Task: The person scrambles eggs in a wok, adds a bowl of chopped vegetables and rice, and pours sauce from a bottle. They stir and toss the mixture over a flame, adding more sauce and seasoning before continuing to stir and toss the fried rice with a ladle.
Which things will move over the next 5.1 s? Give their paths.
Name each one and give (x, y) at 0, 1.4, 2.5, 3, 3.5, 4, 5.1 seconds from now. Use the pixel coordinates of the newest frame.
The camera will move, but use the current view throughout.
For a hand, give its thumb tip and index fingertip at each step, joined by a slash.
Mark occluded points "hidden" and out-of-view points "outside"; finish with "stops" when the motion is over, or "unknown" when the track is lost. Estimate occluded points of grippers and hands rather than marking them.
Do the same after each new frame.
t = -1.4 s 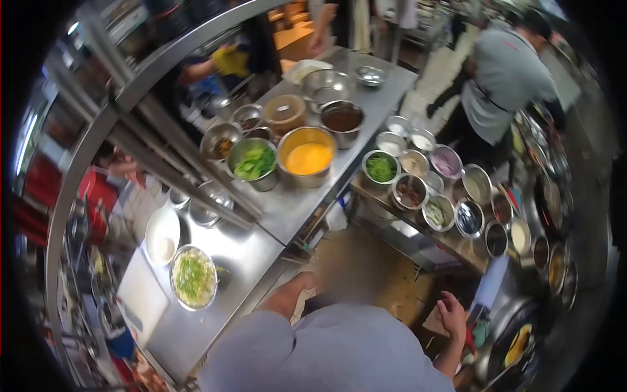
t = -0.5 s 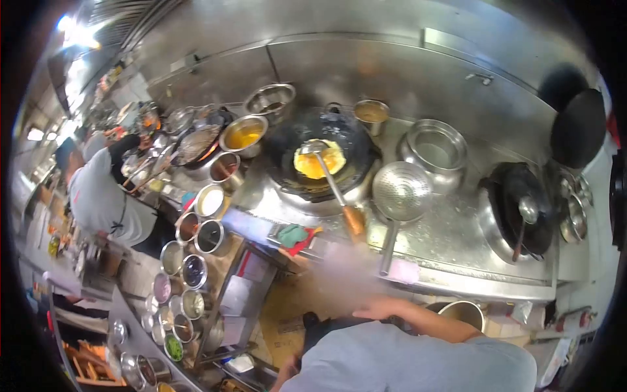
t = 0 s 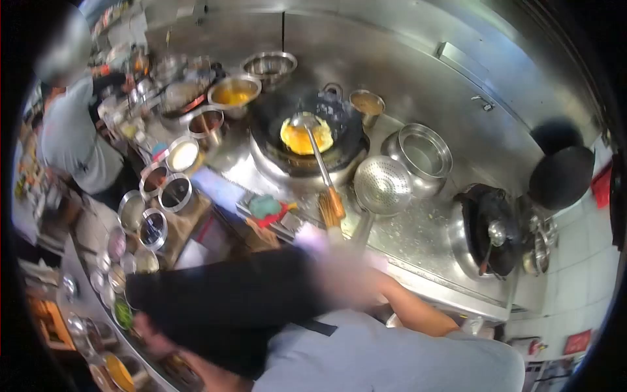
steel ladle with wooden handle: (320, 162) (320, 162) (320, 162) (319, 159) (317, 154) (312, 143) (337, 156)
left hand: (152, 319)/(144, 306) outside outside (206, 362)/(204, 362) (227, 248)/(229, 244) (231, 238)/(235, 235) (222, 278)/(222, 277)
right hand: (333, 281)/(329, 271) (320, 283)/(314, 273) (322, 275)/(315, 265) (328, 194)/(334, 176) (329, 177)/(329, 174) (315, 165)/(315, 162) (342, 196)/(345, 182)

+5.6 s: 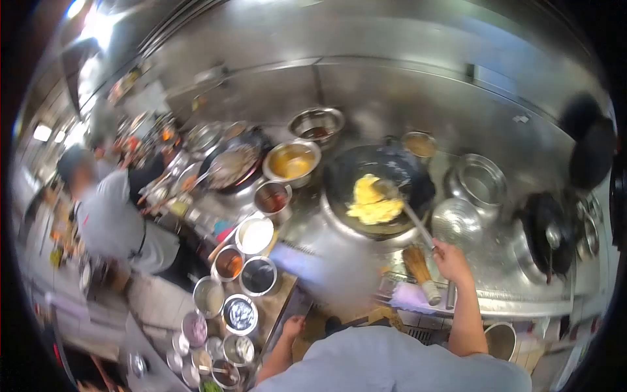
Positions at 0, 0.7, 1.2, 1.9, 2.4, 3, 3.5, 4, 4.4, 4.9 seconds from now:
black wok: (378, 188) (378, 188) (378, 188) (378, 188) (379, 185) (374, 194) (373, 205) (376, 206) (376, 187) (379, 188)
steel ladle with wooden handle: (415, 220) (385, 214) (387, 216) (416, 222) (404, 230) (401, 225) (403, 244) (399, 214) (405, 242) (391, 209)
left hand: (304, 319)/(306, 321) (305, 331)/(304, 331) (304, 332)/(304, 332) (336, 283)/(335, 285) (379, 239)/(374, 239) (393, 248)/(386, 251) (388, 259)/(379, 262) (385, 275)/(380, 275) (388, 245)/(383, 240) (382, 267)/(380, 249)
right hand: (430, 255)/(427, 242) (402, 251)/(404, 238) (403, 253)/(403, 240) (428, 256)/(427, 240) (423, 280)/(426, 261) (436, 258)/(430, 243) (453, 283)/(446, 262) (429, 260)/(426, 245) (449, 284)/(449, 263) (408, 244)/(411, 235)

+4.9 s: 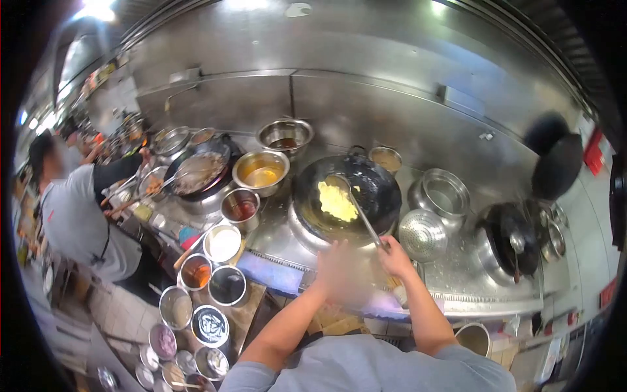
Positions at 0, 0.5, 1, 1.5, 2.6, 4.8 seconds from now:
steel ladle with wooden handle: (363, 217) (378, 205) (367, 216) (372, 211) (408, 231) (376, 211)
left hand: (354, 273)/(351, 257) (344, 338)/(337, 332) outside outside (313, 192)/(307, 172) outside
right hand: (380, 251)/(382, 242) (394, 241)/(392, 231) (387, 242)/(381, 225) (389, 229)/(381, 215) (417, 278)/(419, 269) (401, 244)/(396, 235)

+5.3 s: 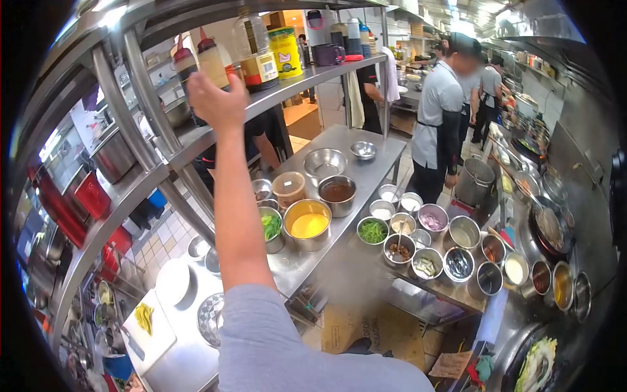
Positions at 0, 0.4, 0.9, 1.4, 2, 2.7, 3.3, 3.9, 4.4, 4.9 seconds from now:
steel ladle with wooden handle: outside hidden hidden hidden hidden (528, 388) outside (543, 378) (523, 389) (528, 382)
sauce squeeze bottle with red cap: (187, 74) (327, 136) (555, 318) (570, 342) (565, 336) (300, 39) hidden hidden hidden hidden

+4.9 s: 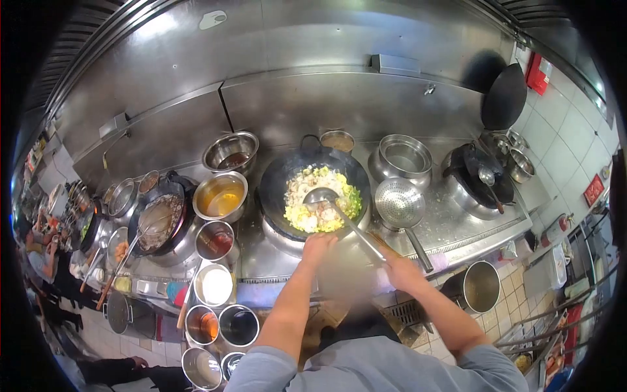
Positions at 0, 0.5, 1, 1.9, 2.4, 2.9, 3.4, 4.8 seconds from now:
black wok: (315, 194) (314, 203) (314, 211) (315, 193) (315, 191) (317, 211) (323, 224) (316, 197)
steel ladle with wooden handle: (353, 226) (363, 240) (388, 255) (365, 208) (350, 202) (391, 236) (359, 223) (334, 179)
left hand: (336, 238)/(334, 237) (358, 249)/(350, 252) (355, 250)/(346, 255) (335, 238)/(329, 241) (335, 239)/(331, 240) (356, 246)/(347, 249) (366, 272)/(358, 275) (345, 283)/(338, 269)
right hand: (387, 267)/(384, 247) (416, 268)/(402, 252) (443, 278)/(426, 261) (392, 241)/(391, 230) (376, 234)/(373, 223) (455, 277)/(441, 252) (400, 258)/(389, 240) (346, 114)/(353, 129)

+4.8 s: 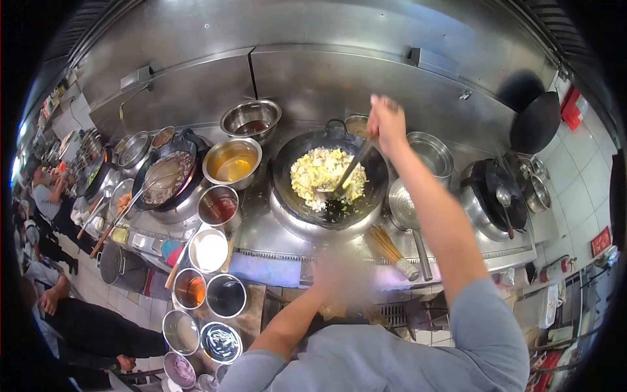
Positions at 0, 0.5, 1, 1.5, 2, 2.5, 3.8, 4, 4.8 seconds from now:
black wok: (329, 178) (329, 178) (329, 178) (329, 178) (329, 178) (329, 178) (330, 175) (330, 199) (331, 211)
steel ladle with wooden handle: (353, 165) (352, 141) (363, 171) (372, 174) (363, 169) (373, 140) (356, 181) (385, 185) (365, 186)
red cloth: hidden hidden (341, 267) (338, 269) (331, 266) (340, 217) (345, 227) (360, 248) hidden
left hand: (342, 273)/(337, 257) (293, 279)/(281, 259) (336, 265)/(327, 253) (301, 260)/(302, 250) (324, 268)/(321, 267) (334, 232)/(332, 222) (352, 229)/(341, 231) (366, 242)/(350, 245) (371, 279)/(358, 276)
right hand: (377, 99)/(382, 116) (340, 81)/(352, 94) (364, 139)/(374, 150) (380, 143)/(387, 156) (367, 133)/(376, 146) (375, 96)/(377, 109) (373, 158)/(375, 171) (414, 122)/(417, 135) (382, 135)/(386, 148)

